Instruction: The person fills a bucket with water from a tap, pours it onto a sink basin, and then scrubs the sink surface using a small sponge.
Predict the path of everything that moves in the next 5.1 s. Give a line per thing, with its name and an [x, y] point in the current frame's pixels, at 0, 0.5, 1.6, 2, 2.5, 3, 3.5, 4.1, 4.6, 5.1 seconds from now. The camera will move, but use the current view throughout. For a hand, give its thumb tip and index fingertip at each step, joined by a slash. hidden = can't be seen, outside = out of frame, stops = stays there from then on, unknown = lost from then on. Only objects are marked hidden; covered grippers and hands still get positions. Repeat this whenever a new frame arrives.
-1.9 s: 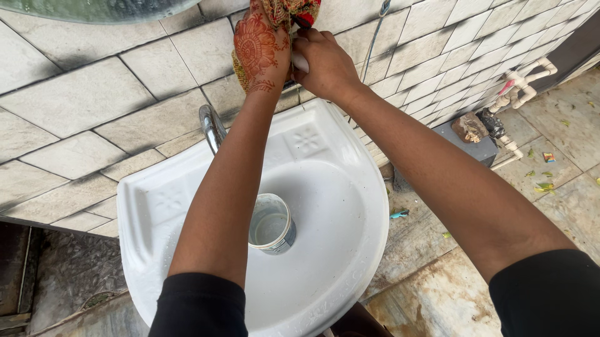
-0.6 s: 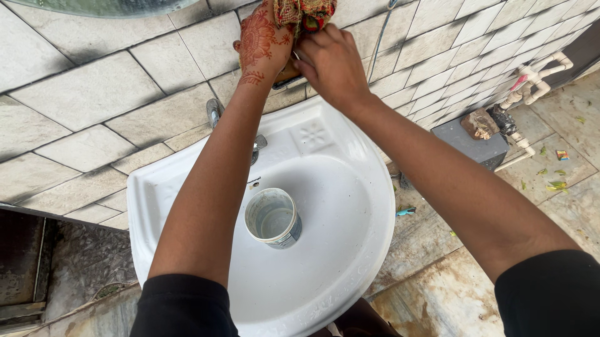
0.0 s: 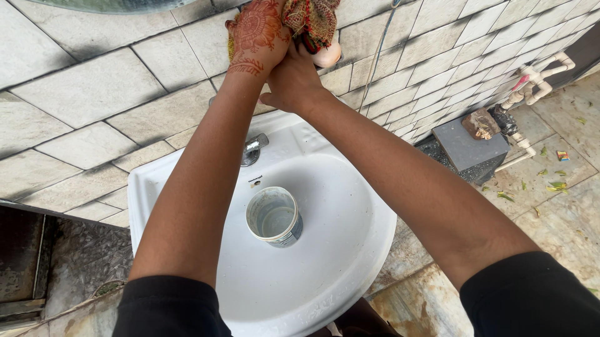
red and yellow woven cloth: [306, 21] [311, 31] [329, 66] stops
small brown sponge: hidden hidden [315, 166] [321, 194] [293, 144] [299, 156] [321, 144] [308, 140] [304, 147] [317, 146]
left hand: [282, 29]/outside [309, 53]/[329, 3] [293, 110]/[306, 62] [295, 197]/[303, 183] [280, 178]/[275, 152] [275, 177]/[272, 156] [277, 176]/[275, 156] [269, 193]/[264, 184] [264, 190]/[256, 174] [254, 189]/[256, 171]
right hand: [265, 100]/[266, 63] [274, 87]/[275, 82] [302, 163]/[303, 155] [320, 212]/[313, 194] [295, 165]/[291, 140] [305, 167]/[299, 147] [316, 158]/[307, 142] [304, 155]/[300, 136] [303, 161]/[297, 144] [308, 161]/[302, 144]

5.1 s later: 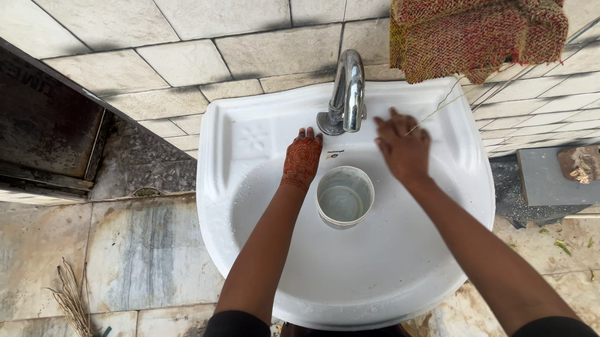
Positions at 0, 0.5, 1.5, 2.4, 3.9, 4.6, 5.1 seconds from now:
small brown sponge: [397, 126] [382, 127] [380, 126] [378, 131] [408, 116] [394, 126] [345, 149]
left hand: [310, 149]/[317, 131] [311, 145]/[318, 131] [314, 141]/[317, 131] [313, 144]/[318, 131] [313, 144]/[318, 132] [352, 138]/[354, 129] [342, 123]/[361, 107]
right hand: [381, 139]/[381, 119] [368, 138]/[382, 109] [377, 139]/[377, 113] [373, 146]/[378, 121] [384, 127]/[392, 110] [381, 143]/[383, 115] [369, 123]/[333, 120]

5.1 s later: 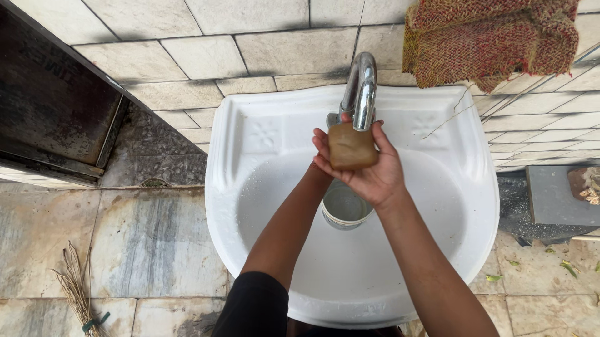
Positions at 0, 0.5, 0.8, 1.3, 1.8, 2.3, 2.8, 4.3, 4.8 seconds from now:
small brown sponge: [352, 146] [355, 149] [395, 144] [412, 123] [426, 121] [430, 120] [421, 117] hidden hidden
chrome tap handle: hidden hidden [372, 115] [357, 115] stops
left hand: [351, 122]/[371, 107] [359, 125]/[365, 115] [371, 122]/[376, 111] [320, 149]/[311, 127] [319, 150]/[312, 130] [320, 149]/[314, 129] [320, 150]/[315, 130] [259, 166]/[259, 151] [238, 183]/[238, 169]
right hand: [378, 121]/[342, 117] [378, 124]/[344, 119] [414, 120]/[384, 118] [391, 137]/[396, 116] [396, 133]/[406, 111] [400, 130]/[409, 111] [396, 127]/[408, 107] [259, 152]/[253, 137] [255, 155]/[245, 137]

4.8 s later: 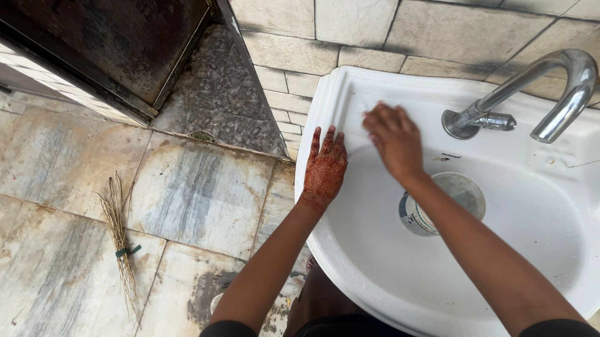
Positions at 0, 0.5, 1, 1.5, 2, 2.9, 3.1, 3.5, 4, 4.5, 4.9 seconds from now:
small brown sponge: hidden [395, 107] [361, 114] [368, 108] [365, 110] [371, 120] [403, 105] [417, 112] [412, 110] [386, 111] [431, 104]
left hand: [338, 159]/[339, 145] [340, 153]/[340, 149] [341, 161]/[342, 157] [341, 160]/[342, 156] [343, 161]/[343, 155] [345, 158]/[346, 151] [344, 157]/[344, 151] [344, 158]/[346, 145] [343, 160]/[347, 149] stops
right hand: [364, 134]/[360, 113] [370, 124]/[372, 98] [361, 126]/[367, 101] [366, 115]/[369, 93] [354, 125]/[360, 99] [355, 137]/[356, 111] [377, 123]/[381, 97] [394, 123]/[403, 99] [389, 125]/[396, 102] [373, 125]/[377, 103] [400, 109]/[415, 81]

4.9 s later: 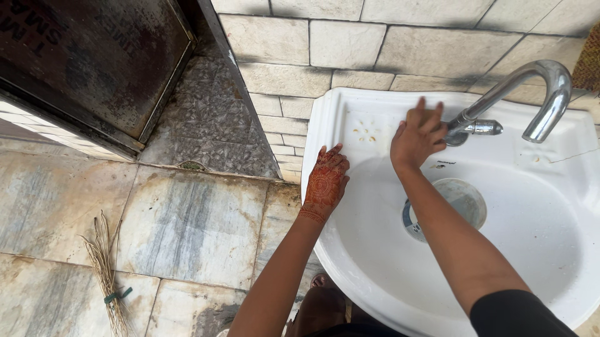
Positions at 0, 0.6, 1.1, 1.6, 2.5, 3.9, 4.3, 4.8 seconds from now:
small brown sponge: [421, 118] [423, 100] [384, 103] [360, 102] [417, 108] [317, 119] [313, 104] [304, 149]
left hand: [346, 177]/[349, 167] [348, 177]/[351, 168] [349, 178]/[351, 170] [349, 178]/[352, 167] [345, 181]/[354, 178] [336, 186]/[326, 168] [340, 194]/[326, 178] [341, 197]/[327, 180]
right hand: [393, 124]/[405, 98] [399, 116]/[397, 93] [377, 123]/[370, 112] [374, 123]/[348, 106] [428, 122]/[394, 110] [312, 142]/[304, 126] [310, 141]/[301, 129] [313, 162]/[303, 157]

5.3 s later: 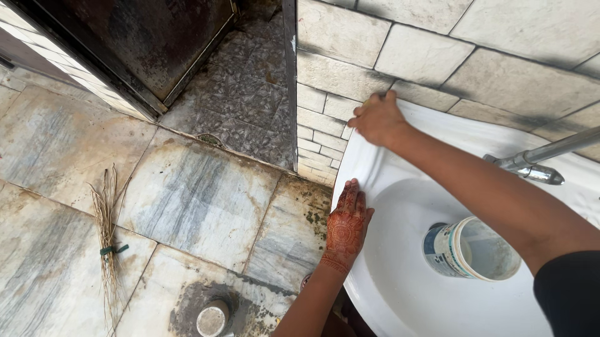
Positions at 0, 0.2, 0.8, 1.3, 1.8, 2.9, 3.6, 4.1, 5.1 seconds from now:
small brown sponge: [369, 108] [344, 153] [346, 157] [350, 147] [368, 108] [389, 147] [395, 127] [389, 128] [469, 294]
left hand: [370, 210]/[359, 191] [372, 209]/[360, 190] [372, 211]/[361, 190] [373, 211]/[363, 191] [374, 210]/[363, 189] [373, 213]/[364, 189] [372, 211]/[365, 191] [369, 207]/[364, 191] [364, 257]/[356, 238]
right hand: [356, 140]/[346, 133] [345, 176]/[337, 168] [364, 172]/[337, 167] [352, 171]/[339, 168] [361, 141]/[346, 134] [360, 170]/[359, 155] [380, 132]/[388, 111] [375, 133]/[381, 112] [397, 304]/[392, 278]

